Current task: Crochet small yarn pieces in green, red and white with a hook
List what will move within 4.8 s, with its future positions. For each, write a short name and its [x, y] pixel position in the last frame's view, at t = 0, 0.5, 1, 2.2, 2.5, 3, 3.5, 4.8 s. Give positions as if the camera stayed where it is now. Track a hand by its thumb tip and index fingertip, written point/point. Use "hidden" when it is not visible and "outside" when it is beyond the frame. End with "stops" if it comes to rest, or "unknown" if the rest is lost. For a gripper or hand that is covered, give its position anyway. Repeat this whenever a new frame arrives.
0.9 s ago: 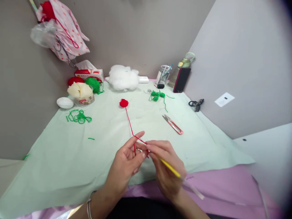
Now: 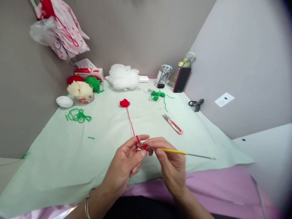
yellow-handled crochet hook: [173, 151] [181, 149] [170, 166] [182, 149] [185, 153] [182, 151] [182, 159] [185, 161]
left hand: [149, 148]/[149, 136] [146, 144]/[144, 133] [149, 147]/[147, 135] [148, 146]/[145, 140] [146, 144]/[144, 141] [145, 143]/[143, 145] stops
right hand: [156, 148]/[148, 147] [165, 145]/[157, 146] [150, 155]/[144, 149] [166, 146]/[159, 146] [167, 147]/[160, 147] [163, 147]/[157, 147] [163, 152]/[155, 150] [164, 154]/[157, 151]

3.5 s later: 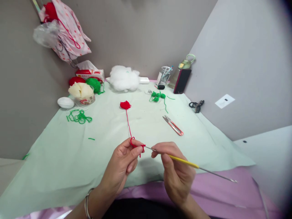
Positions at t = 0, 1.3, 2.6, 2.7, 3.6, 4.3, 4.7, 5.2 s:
yellow-handled crochet hook: [182, 161] [185, 163] [183, 164] [184, 165] [184, 164] [174, 157] [165, 148] [175, 154]
left hand: [145, 145]/[142, 147] [146, 146]/[143, 148] [146, 146]/[141, 152] [146, 146]/[141, 151] [145, 145]/[141, 150] [151, 150]/[143, 134] [150, 152]/[134, 126] [147, 147]/[140, 131]
right hand: [163, 154]/[155, 152] [164, 155]/[157, 153] [162, 156]/[155, 155] [163, 157]/[156, 155] [162, 156]/[154, 154] [156, 151]/[149, 149] [150, 147]/[146, 146] [156, 147]/[150, 146]

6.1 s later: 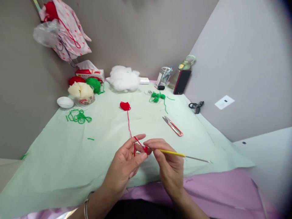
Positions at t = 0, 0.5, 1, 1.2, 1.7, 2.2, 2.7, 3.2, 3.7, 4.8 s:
yellow-handled crochet hook: [172, 153] [182, 151] [169, 166] [173, 150] [178, 147] [173, 150] [183, 153] [158, 178] [174, 167] [158, 179]
left hand: [149, 148]/[144, 134] [145, 144]/[144, 136] [146, 145]/[147, 137] [146, 145]/[142, 131] [147, 146]/[146, 134] [150, 148]/[149, 139] stops
right hand: [156, 148]/[149, 149] [162, 148]/[156, 147] [154, 153]/[147, 149] [155, 148]/[149, 147] [162, 146]/[154, 146] [159, 146]/[151, 146] [164, 148]/[158, 146] [151, 157]/[142, 151] [155, 152]/[150, 148] [150, 158]/[143, 152]

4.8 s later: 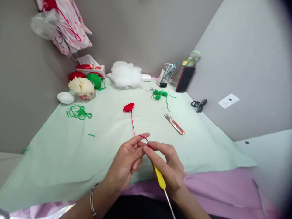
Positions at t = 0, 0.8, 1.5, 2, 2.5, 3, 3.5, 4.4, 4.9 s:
yellow-handled crochet hook: [160, 177] [185, 147] [159, 177] [172, 162] [179, 147] [179, 142] [183, 151] [186, 150] [162, 171]
small red crochet piece: hidden [145, 143] [147, 147] [149, 149] [150, 146] [147, 146] [149, 150] [146, 144] [142, 148]
left hand: [151, 144]/[150, 134] [147, 142]/[148, 135] [151, 145]/[149, 132] [153, 145]/[150, 133] [153, 145]/[153, 137] [148, 143]/[145, 130] [150, 145]/[147, 130] [148, 142]/[149, 135] [150, 142]/[152, 135]
right hand: [151, 156]/[144, 150] [166, 143]/[159, 141] [152, 156]/[143, 151] [153, 152]/[147, 146] [159, 143]/[153, 142] [163, 141]/[156, 142] [162, 148]/[155, 145] [165, 146]/[160, 143] [153, 152]/[146, 145]

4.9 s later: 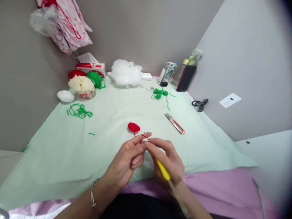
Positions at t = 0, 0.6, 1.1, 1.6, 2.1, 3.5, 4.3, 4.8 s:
yellow-handled crochet hook: [163, 170] [155, 147] [115, 142] [93, 133] [172, 153] [175, 149] [173, 148] [170, 148]
small red crochet piece: [142, 147] [138, 152] [95, 149] [80, 141] [145, 155] [143, 147] [147, 148] [148, 152]
small red yarn ball: [134, 127] [134, 127] [156, 118] [184, 98] [119, 103] stops
left hand: [151, 141]/[152, 134] [141, 146]/[137, 150] [98, 143]/[95, 143] [85, 139]/[78, 136] [145, 148]/[143, 148] [147, 146]/[147, 135] stops
right hand: [154, 151]/[146, 144] [146, 146]/[142, 141] [160, 116]/[157, 115] [177, 119]/[174, 114] [152, 151]/[144, 147] [157, 146]/[149, 146] [152, 146]/[146, 144] [156, 144]/[150, 145]

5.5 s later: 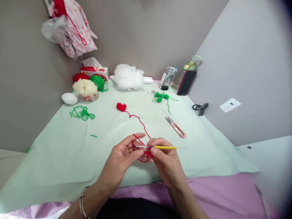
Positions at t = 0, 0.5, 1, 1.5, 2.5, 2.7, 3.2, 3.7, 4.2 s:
yellow-handled crochet hook: [164, 148] [167, 145] [168, 152] [169, 155] [164, 153] [165, 152] [164, 157] [160, 161] [162, 159]
small red crochet piece: [150, 153] [157, 151] [149, 150] [149, 149] [143, 149] [146, 150] [145, 151] [142, 153] [143, 152]
left hand: [146, 147]/[146, 135] [143, 148]/[146, 139] [141, 144]/[144, 134] [145, 147]/[141, 131] [143, 144]/[142, 132] [145, 148]/[143, 134] [141, 146]/[138, 133] [139, 150]/[139, 133] [138, 145]/[139, 132]
right hand: [150, 147]/[151, 147] [156, 146]/[156, 147] [149, 148]/[151, 147] [150, 148]/[153, 148] [149, 148]/[147, 143] [148, 147]/[147, 146] [145, 150]/[147, 150] stops

